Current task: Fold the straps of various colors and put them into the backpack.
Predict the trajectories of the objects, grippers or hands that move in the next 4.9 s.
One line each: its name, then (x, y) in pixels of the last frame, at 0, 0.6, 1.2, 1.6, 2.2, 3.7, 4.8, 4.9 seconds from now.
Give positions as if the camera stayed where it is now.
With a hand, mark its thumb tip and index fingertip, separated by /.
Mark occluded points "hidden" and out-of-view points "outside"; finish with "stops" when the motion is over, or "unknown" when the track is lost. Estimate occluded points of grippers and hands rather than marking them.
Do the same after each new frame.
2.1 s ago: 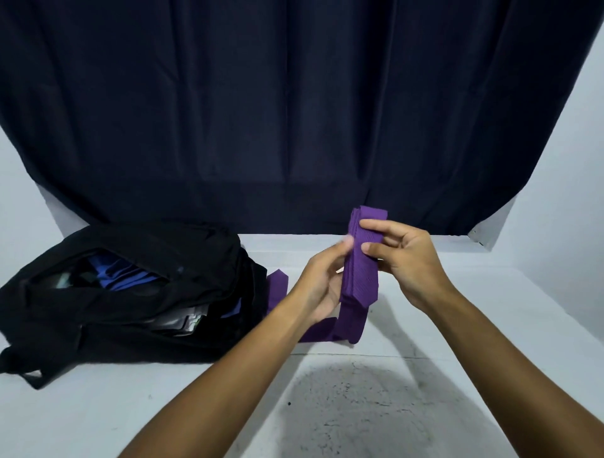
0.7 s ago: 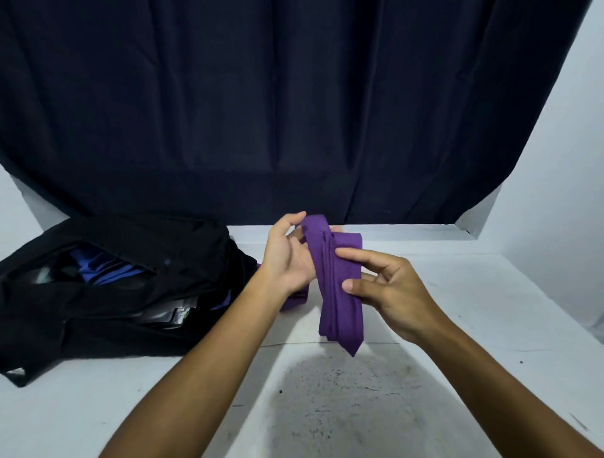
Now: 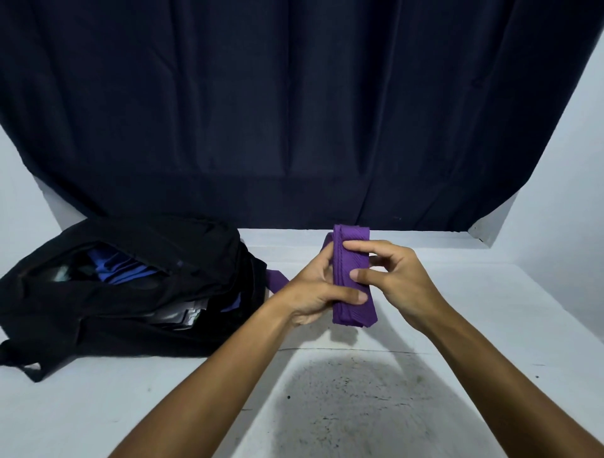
purple necktie: (352, 277) (365, 244) (359, 268) (354, 271) (367, 242) (338, 288) (344, 284) (344, 282)
left hand: (365, 302)/(367, 245) (335, 220)/(361, 234) (346, 242)/(366, 237) (369, 284)/(365, 238) (323, 259)/(361, 288) (349, 308)/(356, 251) (322, 230)/(355, 247) (348, 257)/(363, 247)
right hand: (350, 274)/(343, 243) (378, 231)/(368, 196) (365, 246)/(362, 216) (353, 253)/(347, 223) (366, 236)/(370, 204) (337, 285)/(333, 258) (347, 271)/(342, 246) (346, 267)/(342, 243)

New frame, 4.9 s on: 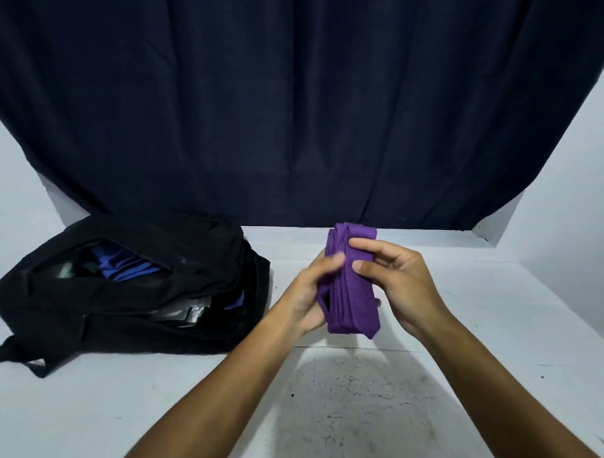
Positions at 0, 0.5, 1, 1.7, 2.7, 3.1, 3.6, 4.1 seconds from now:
purple necktie: (349, 280) (334, 285) (193, 293) (100, 267) (90, 241) (92, 257) stops
black backpack: (138, 285) (138, 285) (138, 285) (135, 287) (119, 284) (128, 288) (133, 288) (134, 286)
left hand: (355, 255)/(369, 246) (355, 315)/(352, 254) (191, 317)/(196, 256) (116, 217)/(124, 216) (97, 207)/(105, 207) (5, 256)/(14, 249) (20, 280)/(32, 266) (25, 278)/(30, 270)
right hand: (352, 265)/(349, 241) (336, 285)/(325, 251) (184, 305)/(177, 258) (56, 270)/(111, 244) (33, 254)/(61, 256) (6, 284)/(38, 293) (29, 278)/(49, 288) (98, 283)/(110, 297)

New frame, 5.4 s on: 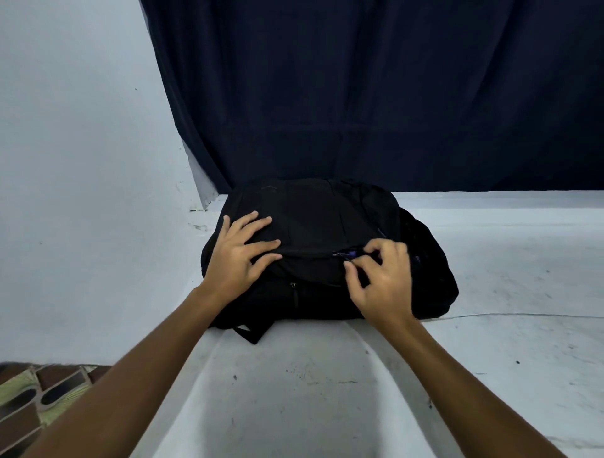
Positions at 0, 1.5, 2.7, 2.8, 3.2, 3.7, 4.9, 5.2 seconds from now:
black backpack: (326, 253) (323, 251) (347, 343) (354, 347) (379, 354) (353, 342) (301, 355) (297, 348)
left hand: (280, 250)/(276, 243) (281, 285)/(275, 282) outside outside/(227, 456) (429, 413)/(407, 418) (448, 337)/(423, 333) (381, 451)/(299, 340) outside/(293, 337)
right hand: (351, 259)/(358, 265) (382, 305)/(387, 318) (456, 372)/(462, 370) (459, 394)/(466, 394) (477, 358)/(482, 362) (454, 317)/(462, 320) (318, 260)/(296, 222) (338, 271)/(324, 227)

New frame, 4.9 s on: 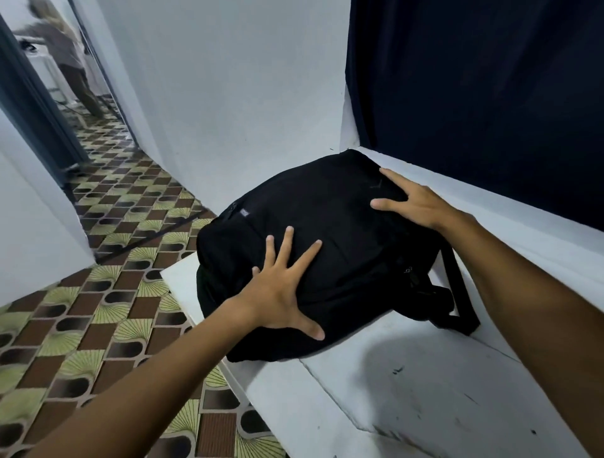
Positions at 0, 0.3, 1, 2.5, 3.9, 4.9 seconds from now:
black backpack: (316, 253) (317, 249) (339, 249) (474, 346) outside outside
left hand: (323, 340)/(319, 241) (297, 328)/(319, 240) (349, 256)/(314, 221) (428, 235)/(421, 221) (554, 180)/(567, 80) (574, 246)/outside
right hand: (371, 201)/(379, 170) (384, 219)/(401, 184) (361, 187)/(373, 174) outside outside outside

